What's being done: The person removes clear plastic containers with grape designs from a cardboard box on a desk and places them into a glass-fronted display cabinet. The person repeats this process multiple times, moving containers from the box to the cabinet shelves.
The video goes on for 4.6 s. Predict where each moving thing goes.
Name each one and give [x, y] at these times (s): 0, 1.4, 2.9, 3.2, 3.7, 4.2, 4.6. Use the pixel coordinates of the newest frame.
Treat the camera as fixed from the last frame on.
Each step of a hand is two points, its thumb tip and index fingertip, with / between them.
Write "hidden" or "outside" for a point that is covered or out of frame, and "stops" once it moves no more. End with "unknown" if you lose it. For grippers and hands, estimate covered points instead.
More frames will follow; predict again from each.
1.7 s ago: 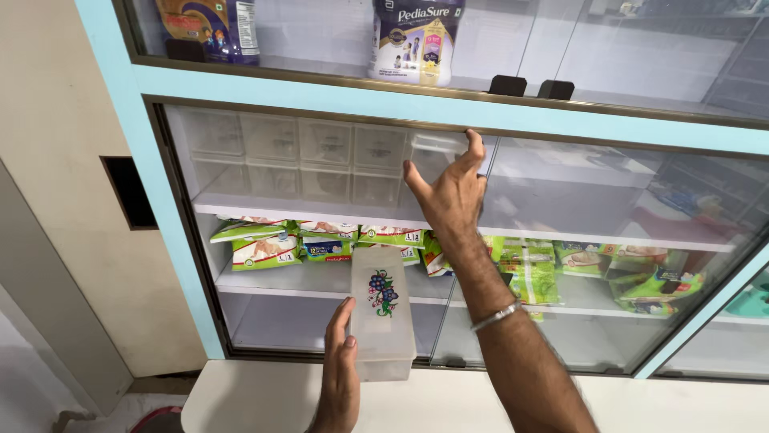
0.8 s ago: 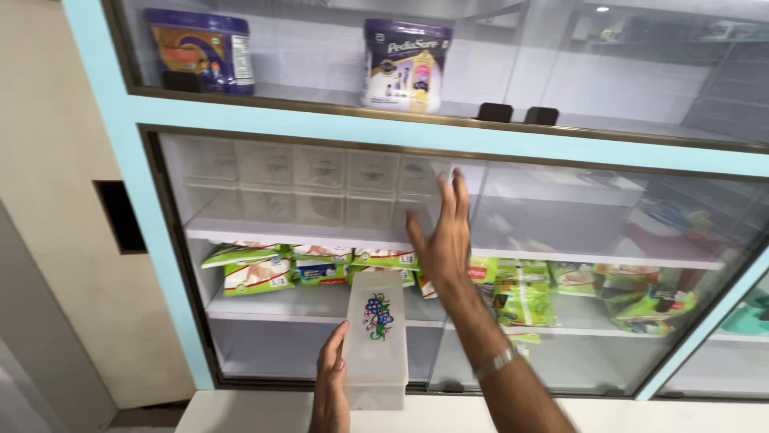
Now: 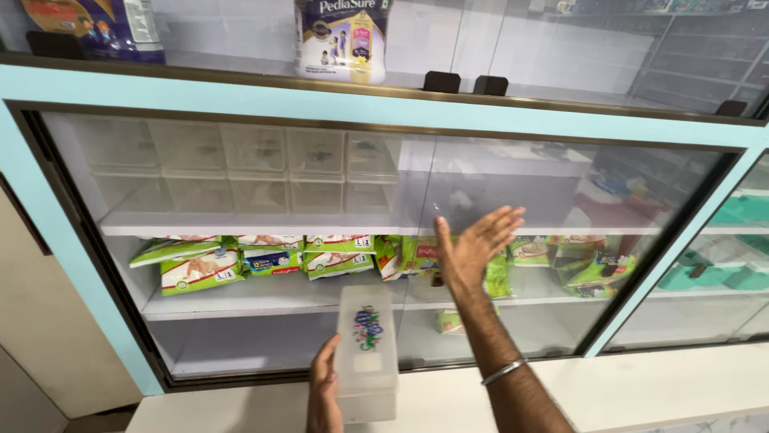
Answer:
clear plastic container with grape design: [367, 346] [440, 375] [557, 332] [563, 335] [555, 336] [517, 340] [482, 344]
sliding glass cabinet door: [535, 250] [441, 266] [396, 278] stops
sliding glass cabinet door: [553, 250] [565, 260] [440, 260] [312, 268] stops
left hand: [334, 370]/[334, 338] [407, 409]/[403, 367] [545, 370]/[521, 334] [551, 371]/[528, 335] [559, 379]/[533, 339] [527, 392]/[497, 350] [492, 402]/[461, 357]
right hand: [439, 220]/[508, 211] [489, 238]/[540, 219] [548, 263]/[572, 230] [568, 294]/[570, 253] [557, 278]/[533, 253] [520, 273]/[494, 255] [486, 276]/[460, 256]

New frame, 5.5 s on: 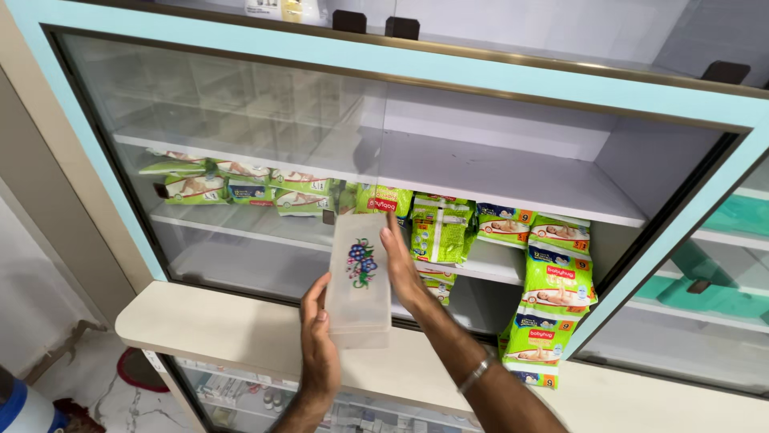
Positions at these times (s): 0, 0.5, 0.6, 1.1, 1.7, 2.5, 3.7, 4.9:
clear plastic container with grape design: [361, 277] [443, 229] [452, 217] [429, 149] [417, 131] [418, 130] [381, 120] hidden
left hand: [321, 311]/[326, 277] [406, 265]/[401, 227] [414, 246]/[412, 212] [415, 178]/[397, 151] [413, 138]/[396, 130] [413, 133]/[398, 127] [404, 174]/[390, 141] [582, 329]/[581, 310]
right hand: [385, 232]/[394, 212] [440, 315]/[477, 229] [441, 279]/[477, 213] [423, 197]/[442, 155] [416, 158]/[433, 127] [415, 161]/[434, 126] [384, 128]/[386, 109] [579, 325]/[581, 303]

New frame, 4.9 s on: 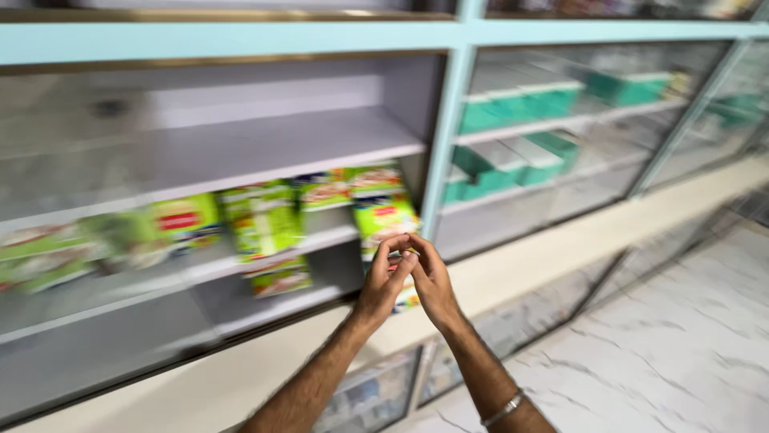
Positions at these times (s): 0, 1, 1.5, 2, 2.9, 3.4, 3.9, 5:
left hand: [411, 258]/[407, 241] [722, 223]/[718, 215] outside outside outside outside outside unknown
right hand: [409, 255]/[406, 235] outside outside outside outside outside unknown

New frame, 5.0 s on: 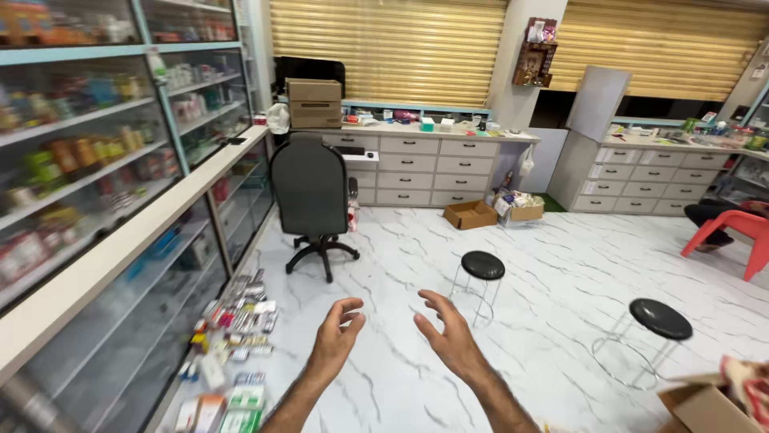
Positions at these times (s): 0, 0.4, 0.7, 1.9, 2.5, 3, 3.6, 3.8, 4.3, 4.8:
left hand: [362, 319]/[359, 304] [381, 226]/[379, 220] [375, 180]/[373, 178] [389, 119]/[388, 118] [356, 100]/[354, 99] [329, 79]/[326, 76] [320, 83]/[314, 85] [321, 89]/[317, 91] [320, 98]/[319, 104] [321, 99]/[319, 105]
right hand: [417, 317]/[421, 293] [418, 224]/[420, 214] [405, 170]/[407, 165] [405, 112]/[405, 110] [373, 96]/[373, 94] [344, 81]/[342, 77] [330, 87]/[332, 86] [330, 90]/[334, 90] [326, 89]/[329, 89] [323, 99]/[328, 97]

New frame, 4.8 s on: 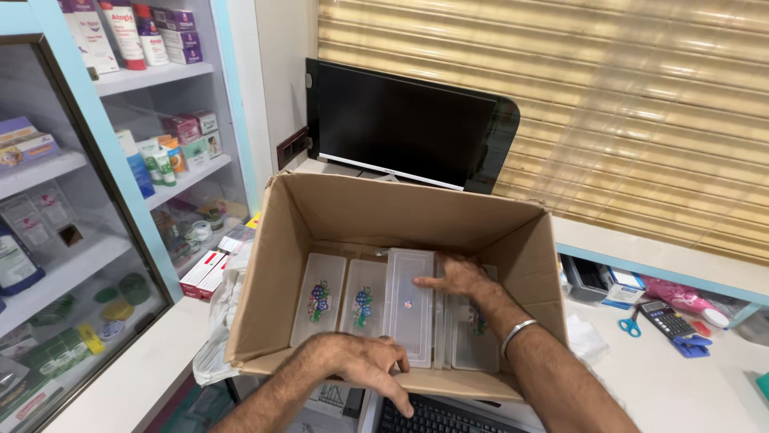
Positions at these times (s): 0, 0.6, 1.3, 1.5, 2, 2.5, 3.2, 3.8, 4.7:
open brown cardboard box: [396, 286] [399, 281] [396, 262] [393, 261] [395, 263] [398, 267] [395, 267] [389, 263] [390, 262]
clear plastic container with grape design: [442, 319] [451, 314] [461, 298] [464, 306] [462, 309] [459, 308] [461, 306] [469, 262] [414, 225]
left hand: [402, 413]/[394, 371] [404, 395]/[394, 363] [406, 355]/[397, 338] [407, 351]/[398, 331] [407, 353]/[396, 335] [407, 363]/[398, 342] [417, 368]/[398, 349] [420, 318]/[398, 322] [368, 209]/[355, 193]
right hand: [418, 285]/[437, 254] [441, 278]/[459, 254] [458, 312]/[478, 251] [462, 329]/[479, 276] [462, 328]/[474, 279] [470, 329]/[469, 279] [470, 334]/[469, 277] [479, 292]/[491, 236] [483, 220]/[456, 218]

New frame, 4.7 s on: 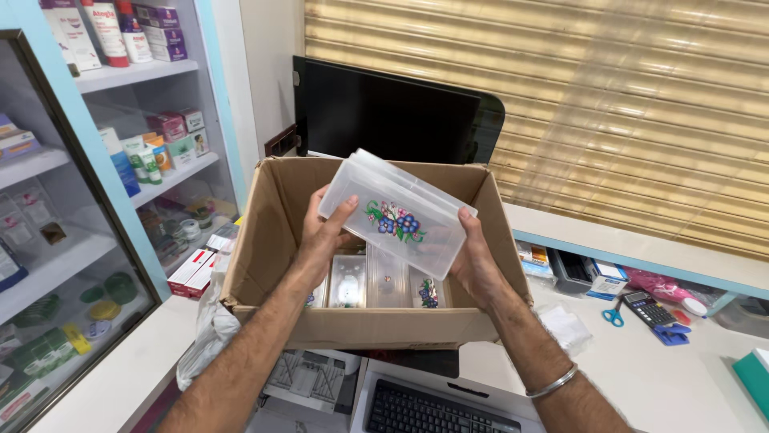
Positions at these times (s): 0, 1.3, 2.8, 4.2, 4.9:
clear plastic container with grape design: [396, 218] [430, 196] [433, 211] [464, 154] [454, 198]
clear plastic container with ridged lid: [388, 279] [388, 279] [425, 291] [382, 170] [381, 175]
left hand: [352, 203]/[340, 188] [360, 218]/[349, 224] [425, 283]/[406, 266] [343, 173]/[363, 180] [365, 208]/[362, 204]
right hand: [463, 213]/[439, 211] [457, 226]/[462, 215] [459, 238]/[466, 223] [485, 183]/[486, 179] [461, 243]/[476, 234]

